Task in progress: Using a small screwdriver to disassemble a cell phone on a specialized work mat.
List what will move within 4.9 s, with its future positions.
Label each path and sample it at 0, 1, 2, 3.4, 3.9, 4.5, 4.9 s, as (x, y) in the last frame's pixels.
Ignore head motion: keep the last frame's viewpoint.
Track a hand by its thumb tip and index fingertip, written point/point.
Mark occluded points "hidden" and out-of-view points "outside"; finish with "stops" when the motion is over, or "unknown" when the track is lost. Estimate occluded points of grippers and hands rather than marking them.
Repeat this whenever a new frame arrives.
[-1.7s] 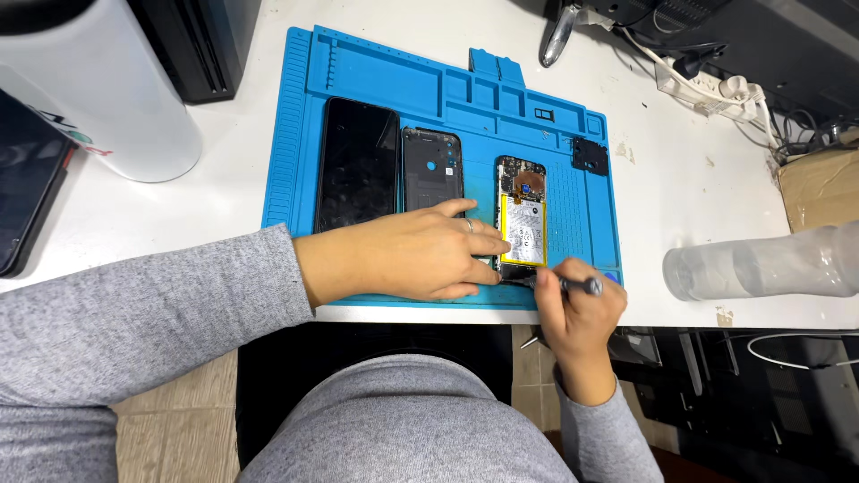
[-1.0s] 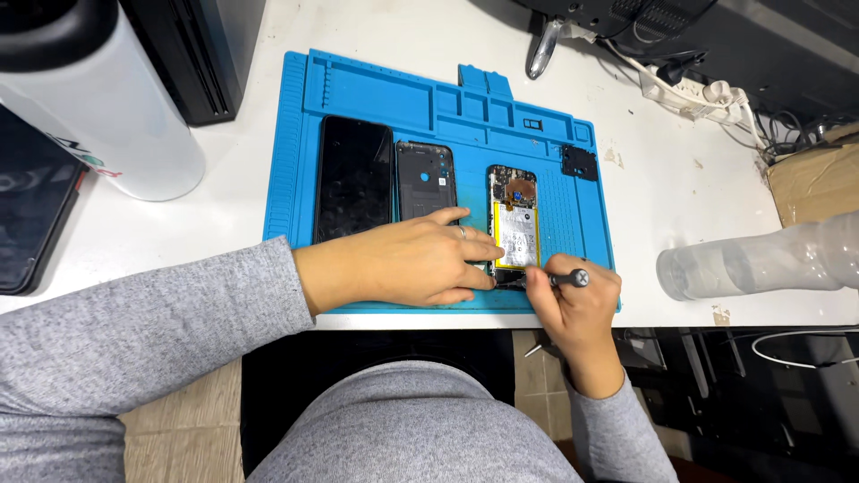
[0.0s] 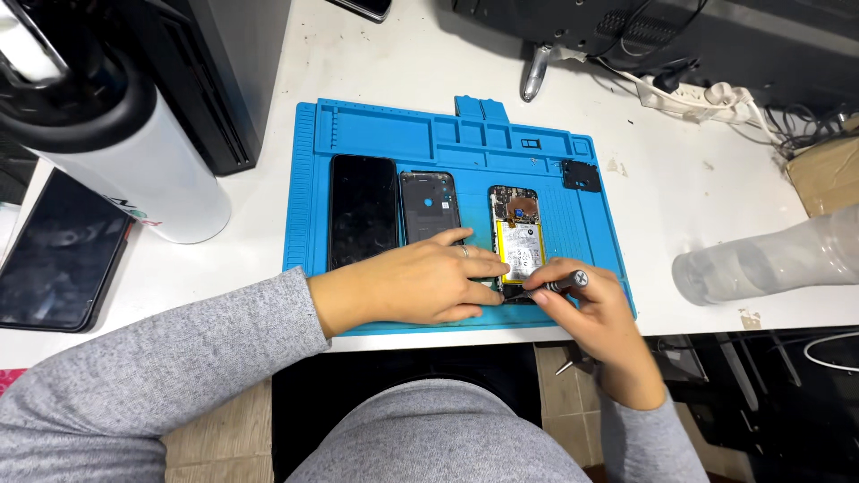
small gray precision screwdriver: (553, 286) (558, 286) (552, 287) (530, 278) (548, 293) (552, 289) (558, 291)
right hand: (537, 290)/(531, 281) (535, 287)/(534, 288) (534, 290)/(526, 281) (511, 278)/(521, 285) (537, 287)/(520, 288) (547, 286)/(523, 282) (542, 285)/(544, 293)

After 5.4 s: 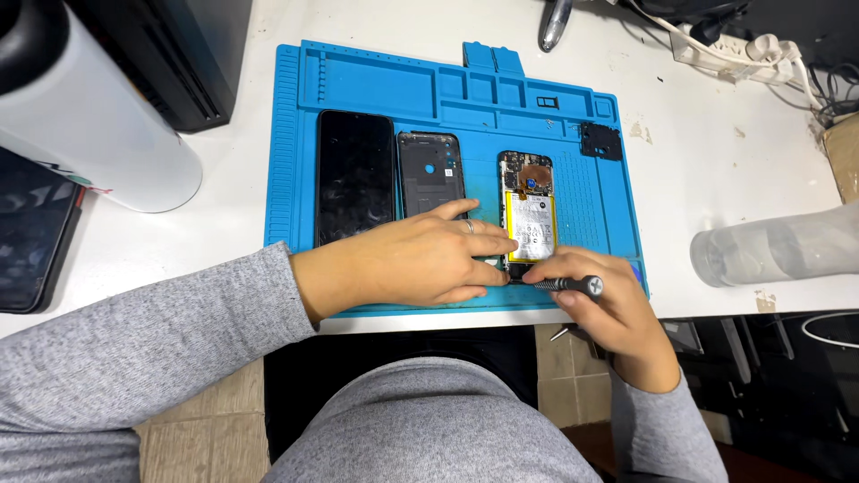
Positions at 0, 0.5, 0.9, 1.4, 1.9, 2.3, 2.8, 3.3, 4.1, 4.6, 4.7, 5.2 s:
small gray precision screwdriver: (561, 284) (567, 272) (564, 282) (593, 268) (676, 270) (676, 275) (667, 280) (684, 266) (662, 253) stops
left hand: (482, 292)/(498, 282) (481, 291)/(496, 282) (481, 292)/(498, 283) (477, 295)/(496, 285) (488, 295)/(509, 278) (519, 141)/(517, 143) (536, 132)/(535, 139) (566, 150)/(576, 152) (521, 253)/(529, 251) (530, 242)/(537, 246) (531, 242)/(536, 244) (543, 259)/(544, 258)
right hand: (551, 284)/(524, 273) (536, 261)/(549, 272) (554, 284)/(534, 279) (578, 251)/(578, 283) (703, 254)/(662, 277) (691, 261)/(649, 283) (673, 268)/(639, 288) (701, 263)/(655, 268) (676, 241)/(641, 254) stops

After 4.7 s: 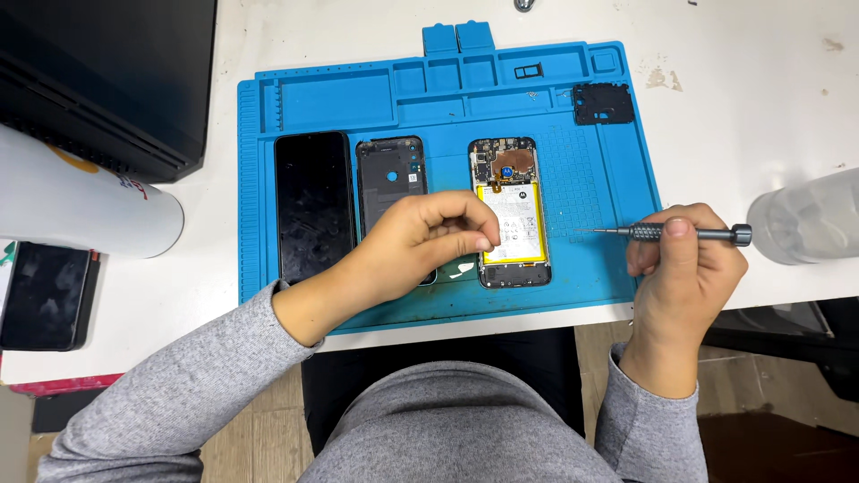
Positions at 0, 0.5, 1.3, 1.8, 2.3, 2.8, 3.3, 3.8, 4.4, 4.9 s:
small gray precision screwdriver: (668, 232) (663, 233) (659, 232) (655, 233) (657, 233) (653, 234) (656, 231) (651, 233) (652, 224) (645, 224)
left hand: (488, 241)/(493, 242) (500, 259)/(500, 258) (514, 279)/(506, 286) (511, 281)/(504, 289) (512, 286)/(504, 282) (508, 284)/(509, 282) (499, 293)/(508, 287) (490, 286)/(517, 281) (484, 288)/(505, 280) (487, 291)/(499, 288)
right hand: (679, 218)/(645, 236) (674, 216)/(642, 233) (668, 218)/(639, 233) (664, 217)/(635, 233) (664, 218)/(635, 232) (664, 217)/(634, 234) (658, 215)/(630, 232) (657, 214)/(627, 234) (656, 206)/(626, 232) (655, 206)/(624, 230)

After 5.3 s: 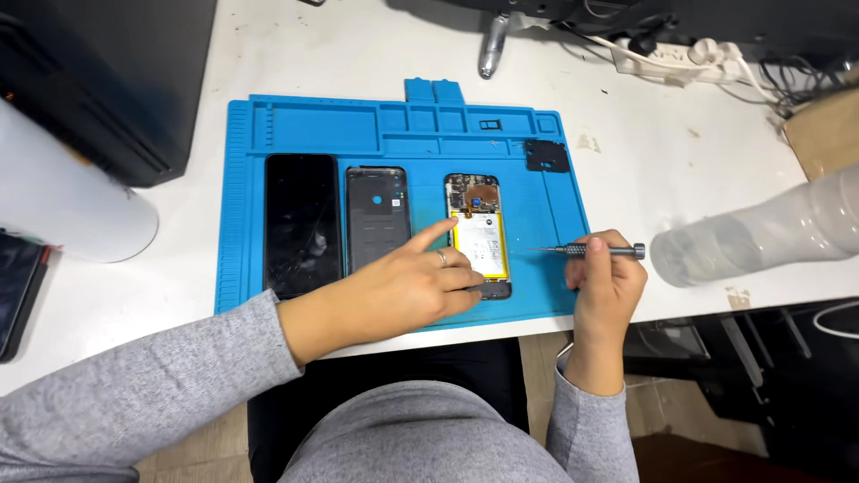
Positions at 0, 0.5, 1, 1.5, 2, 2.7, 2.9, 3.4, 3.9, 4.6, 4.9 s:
small gray precision screwdriver: (591, 250) (582, 249) (578, 255) (577, 256) (578, 258) (587, 258) (574, 257) (561, 256) (531, 276) (530, 285) (522, 281)
left hand: (460, 298)/(467, 300) (457, 303)/(474, 295) (455, 302)/(471, 300) (456, 306)/(470, 300) (458, 305)/(470, 300) (462, 296)/(468, 295) (462, 292)/(473, 287) (457, 303)/(472, 274) stops
right hand: (595, 235)/(571, 256) (587, 238)/(562, 251) (584, 246)/(562, 254) (582, 246)/(560, 256) (583, 247)/(561, 257) (589, 249)/(566, 252) (578, 256)/(568, 244) (584, 240)/(554, 242) (537, 272)/(518, 272) (510, 272)/(514, 275) (501, 282)/(492, 290)

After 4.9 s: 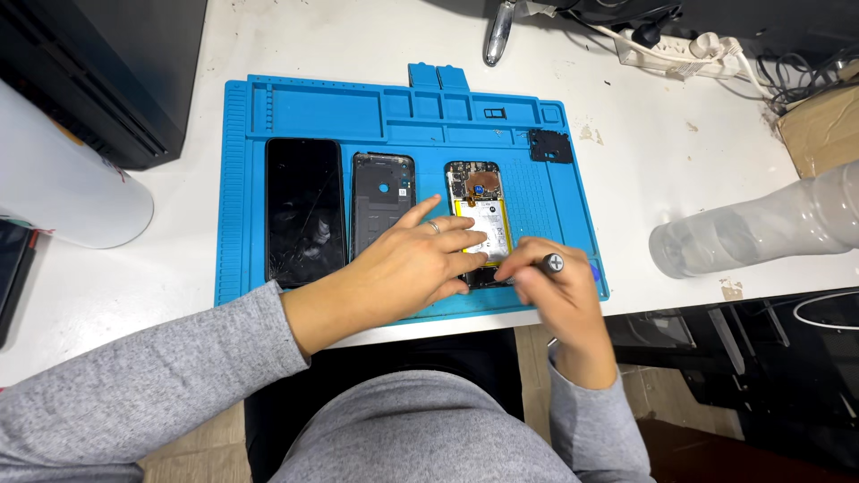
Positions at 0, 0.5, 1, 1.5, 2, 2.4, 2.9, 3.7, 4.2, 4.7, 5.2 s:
right hand: (512, 272)/(501, 280) (514, 257)/(510, 253) (524, 245)/(521, 257) (510, 258)/(528, 275) (514, 270)/(515, 268) (521, 275)/(511, 271) (511, 261)/(511, 256) (519, 282)/(505, 277) (509, 257)/(506, 257) (510, 273)/(517, 280) (518, 283)/(499, 281)

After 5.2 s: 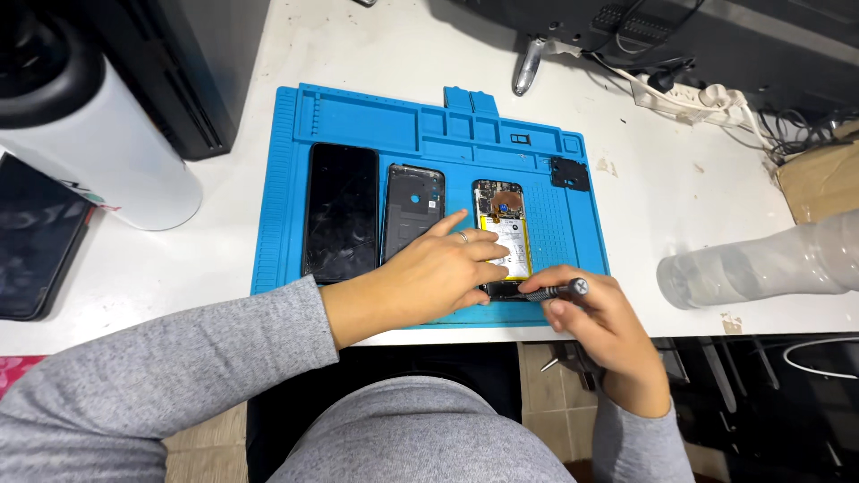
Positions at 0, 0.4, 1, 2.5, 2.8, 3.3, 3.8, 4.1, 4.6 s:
right hand: (544, 295)/(525, 292) (541, 283)/(556, 305) (536, 282)/(532, 282) (564, 273)/(540, 281) (552, 278)/(541, 279) (540, 291)/(520, 284) (536, 282)/(545, 294) (533, 275)/(524, 270) (532, 290)/(525, 286)

